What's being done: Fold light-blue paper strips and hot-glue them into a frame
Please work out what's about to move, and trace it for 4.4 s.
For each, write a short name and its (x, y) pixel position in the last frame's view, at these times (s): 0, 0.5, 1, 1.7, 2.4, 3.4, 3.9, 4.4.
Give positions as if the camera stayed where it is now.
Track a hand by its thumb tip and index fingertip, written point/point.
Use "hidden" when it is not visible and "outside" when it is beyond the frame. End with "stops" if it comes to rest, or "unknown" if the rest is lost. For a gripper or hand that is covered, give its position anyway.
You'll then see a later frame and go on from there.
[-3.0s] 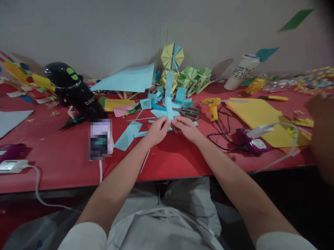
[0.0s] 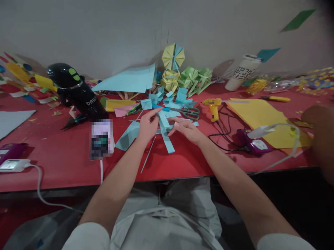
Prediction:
creased light-blue paper strip: (164, 126) (170, 130) (172, 138) (173, 137) (174, 137) (174, 138) (178, 139) (177, 136)
left hand: (158, 116)/(163, 110) (172, 123)/(172, 121) (171, 119)/(168, 125) (171, 118)/(167, 126) (172, 119)/(166, 127) (173, 119)/(164, 127) (172, 120)/(167, 128) (171, 118)/(167, 126)
right hand: (173, 125)/(169, 136) (174, 115)/(175, 124) (171, 120)/(177, 128) (171, 119)/(177, 127) (172, 118)/(177, 127) (171, 120)/(177, 128) (171, 121)/(175, 127) (173, 117)/(174, 125)

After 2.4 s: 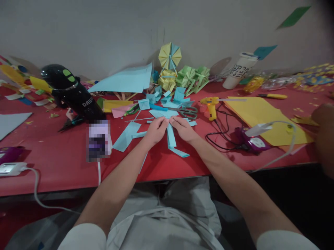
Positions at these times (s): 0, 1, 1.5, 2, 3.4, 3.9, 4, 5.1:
creased light-blue paper strip: (171, 137) (172, 138) (175, 139) (175, 136) (176, 119) (174, 120) (174, 119) (170, 128)
straight light-blue paper strip: hidden hidden hidden hidden (163, 130) (161, 128) (160, 129) (159, 123)
left hand: (169, 119)/(163, 127) (170, 118)/(161, 127) (169, 120)/(164, 128) (169, 117)/(164, 126) (164, 127)/(163, 125) (159, 131)/(162, 129) (159, 131)/(162, 127) (169, 124)/(166, 126)
right hand: (169, 118)/(175, 126) (168, 120)/(174, 127) (168, 120)/(172, 127) (170, 117)/(171, 125) (175, 113)/(178, 118) (173, 119)/(173, 114) (174, 117)/(174, 115) (169, 120)/(170, 123)

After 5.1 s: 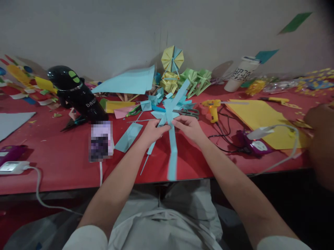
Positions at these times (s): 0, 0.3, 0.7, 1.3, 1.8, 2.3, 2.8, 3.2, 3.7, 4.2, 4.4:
creased light-blue paper strip: (172, 130) (167, 128) (168, 129) (166, 130) (166, 131) (167, 135) (168, 137) (167, 138) (166, 140) (168, 142) (168, 141)
straight light-blue paper strip: (161, 124) (163, 114) (164, 114) (165, 115) (165, 115) (163, 112) (162, 111) (162, 111) (165, 111) (164, 111) (164, 106)
left hand: (171, 126)/(168, 127) (168, 124)/(166, 126) (169, 126)/(166, 129) (171, 123)/(170, 126) (172, 125)/(169, 127) (171, 124)/(166, 127) (167, 122)/(166, 125) (167, 120)/(163, 128) (168, 122)/(163, 132) stops

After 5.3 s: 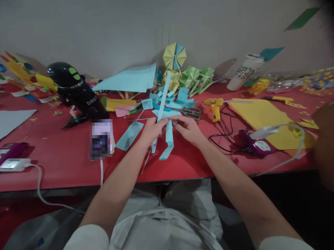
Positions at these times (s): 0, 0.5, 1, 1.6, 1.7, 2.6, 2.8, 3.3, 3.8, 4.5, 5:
creased light-blue paper strip: (170, 137) (174, 131) (172, 134) (173, 137) (175, 139) (180, 158) (178, 160) (184, 162) (186, 159) (191, 158) (184, 150)
straight light-blue paper strip: (161, 111) (163, 113) (166, 126) (171, 135) (173, 137) (179, 162) (177, 164) (179, 164) (182, 161) (186, 159) (182, 149)
left hand: (167, 119)/(166, 124) (167, 116)/(171, 123) (168, 118)/(169, 122) (181, 136)/(181, 127) (182, 137)/(182, 132) (170, 121)/(165, 123) (170, 122)/(164, 124) (170, 117)/(169, 113) (167, 114)/(169, 110) (169, 116)/(171, 109) (161, 109)/(162, 104)
right hand: (171, 123)/(167, 121) (172, 120)/(174, 124) (172, 122)/(175, 123) (173, 121)/(177, 113) (175, 119)/(178, 109) (167, 132)/(171, 132) (167, 129)/(171, 133) (169, 131)/(170, 134) (170, 129)/(171, 132) (169, 127)/(172, 132) (169, 133)/(166, 130)

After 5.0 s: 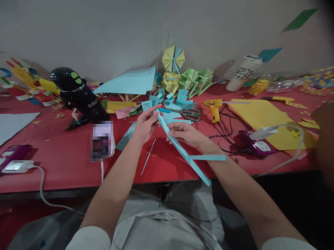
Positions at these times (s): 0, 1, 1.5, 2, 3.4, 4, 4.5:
creased light-blue paper strip: (184, 151) (182, 140) (177, 140) (175, 141) (172, 138) (178, 129) (179, 119)
straight light-blue paper strip: (182, 150) (180, 139) (177, 141) (173, 144) (166, 148) (166, 140) (163, 144)
left hand: (161, 111)/(161, 106) (173, 124)/(169, 128) (171, 124)/(168, 127) (173, 126)/(168, 128) (167, 124)/(169, 121) (167, 123)/(164, 121) (168, 124)/(169, 121)
right hand: (168, 134)/(165, 131) (171, 126)/(173, 128) (169, 127)/(172, 130) (170, 127)/(172, 124) (171, 123)/(170, 122) (174, 120)/(176, 120) (181, 113)/(179, 118)

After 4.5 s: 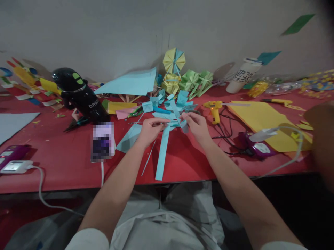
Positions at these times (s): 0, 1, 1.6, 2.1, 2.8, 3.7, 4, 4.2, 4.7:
creased light-blue paper strip: (180, 120) (180, 136) stops
straight light-blue paper strip: (164, 144) (161, 142) (164, 141) (165, 141) (168, 142) (170, 141) (173, 143) (173, 139) (171, 127)
left hand: (169, 125)/(170, 122) (173, 129)/(171, 126) (175, 132)/(175, 130) (175, 136)/(175, 132) (177, 137)/(177, 133) (179, 134)/(178, 135) (179, 131)/(179, 135) (176, 128)/(176, 130) (163, 118)/(166, 118)
right hand: (181, 114)/(179, 119) (175, 121)/(177, 124) (176, 120)/(177, 125) (178, 119)/(178, 125) (179, 119)/(180, 123) (179, 116)/(180, 121) (183, 115)/(182, 120) (176, 120)/(176, 113) (170, 131)/(166, 124)

